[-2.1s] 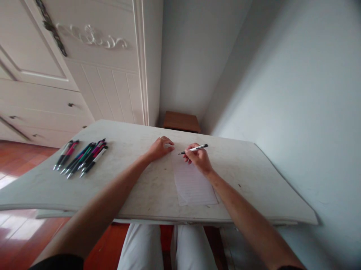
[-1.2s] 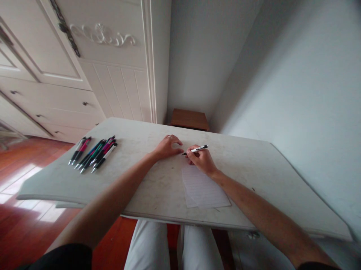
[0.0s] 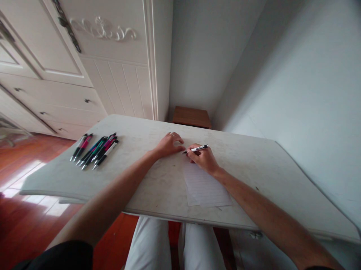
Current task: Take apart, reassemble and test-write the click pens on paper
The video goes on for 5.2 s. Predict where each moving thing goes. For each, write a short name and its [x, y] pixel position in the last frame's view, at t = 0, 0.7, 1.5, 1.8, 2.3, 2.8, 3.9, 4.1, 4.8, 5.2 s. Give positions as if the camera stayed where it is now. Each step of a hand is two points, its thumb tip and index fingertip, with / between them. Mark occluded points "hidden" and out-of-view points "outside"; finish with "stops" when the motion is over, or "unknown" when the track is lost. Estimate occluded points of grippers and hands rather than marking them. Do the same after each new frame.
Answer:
white click pen with black grip: [196, 149] [197, 148] [200, 147] [201, 147] [202, 147] [199, 150] [204, 147] [202, 148] stops
right hand: [188, 150]/[187, 154] [189, 150]/[188, 152] [190, 150]/[191, 153] [192, 149]/[192, 151] [193, 149]/[192, 151] [192, 150]/[191, 153] [195, 147]/[194, 150] [192, 149]/[192, 151] stops

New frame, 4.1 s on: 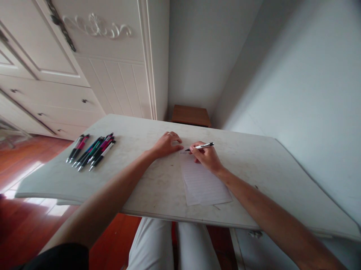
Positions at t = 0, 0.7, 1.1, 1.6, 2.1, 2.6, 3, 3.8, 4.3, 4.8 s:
white click pen with black grip: [200, 147] [201, 148] [200, 148] [203, 145] [214, 138] [206, 138] [205, 140] [223, 148] [223, 151] [226, 151]
right hand: [191, 148]/[190, 150] [192, 150]/[192, 152] [191, 149]/[191, 150] [194, 145]/[194, 149] [205, 135]/[202, 136] [204, 137]/[213, 126] [203, 137]/[211, 127] [217, 145]/[220, 139] [217, 145]/[220, 141] [222, 144]/[221, 140]

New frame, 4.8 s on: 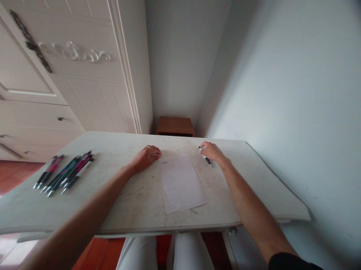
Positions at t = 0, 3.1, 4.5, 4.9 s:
right hand: [202, 151]/[201, 148] [206, 145]/[203, 145] stops

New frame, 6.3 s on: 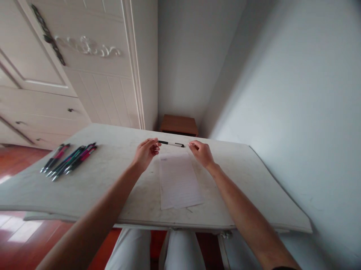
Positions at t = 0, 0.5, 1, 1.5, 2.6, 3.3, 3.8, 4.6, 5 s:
white click pen with black grip: [171, 143] [173, 143] [176, 143] [170, 149] [176, 149] [175, 146] [175, 149] [178, 147] [175, 148]
left hand: [159, 140]/[156, 143] [160, 141]/[158, 143] [164, 143]/[162, 143] [171, 149]/[174, 152] [172, 155]/[171, 150] [166, 144]/[164, 150] [164, 143]/[159, 156] [169, 148]/[166, 147] [162, 142]/[162, 154]
right hand: [189, 144]/[188, 147] [190, 141]/[187, 151] [189, 142]/[190, 153] [168, 166]/[175, 169] [190, 141]/[193, 153] [190, 140]/[190, 152] stops

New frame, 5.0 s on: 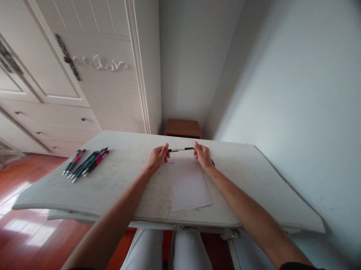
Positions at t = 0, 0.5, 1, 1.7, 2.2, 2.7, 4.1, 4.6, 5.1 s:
small silver pen tip cone: hidden hidden hidden hidden [200, 143] [204, 148] [197, 150] stops
right hand: [195, 142]/[195, 153] [196, 141]/[196, 153] [194, 142]/[194, 153] [192, 144]/[193, 148] [199, 144]/[199, 144] [204, 148]/[202, 149] [200, 151]/[195, 151] stops

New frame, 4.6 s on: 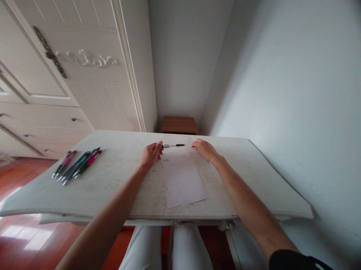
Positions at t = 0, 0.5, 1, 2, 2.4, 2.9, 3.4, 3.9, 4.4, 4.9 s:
white click pen with black grip: [209, 161] [209, 161] [205, 154] [209, 152] stops
left hand: [162, 142]/[162, 152] [162, 142]/[162, 153] [163, 142]/[162, 153] [162, 142]/[162, 152] [162, 142]/[163, 151] [163, 142]/[163, 152] [167, 147]/[165, 144] [156, 140]/[159, 150] [162, 142]/[161, 152] [163, 144]/[163, 147]
right hand: [194, 147]/[191, 149] [195, 149]/[191, 150] [201, 148]/[199, 144] [207, 147]/[208, 142] [188, 142]/[190, 147] [184, 143]/[183, 151] [183, 143]/[183, 150] [178, 149]/[179, 151] [181, 146]/[182, 148] [182, 146]/[183, 149]

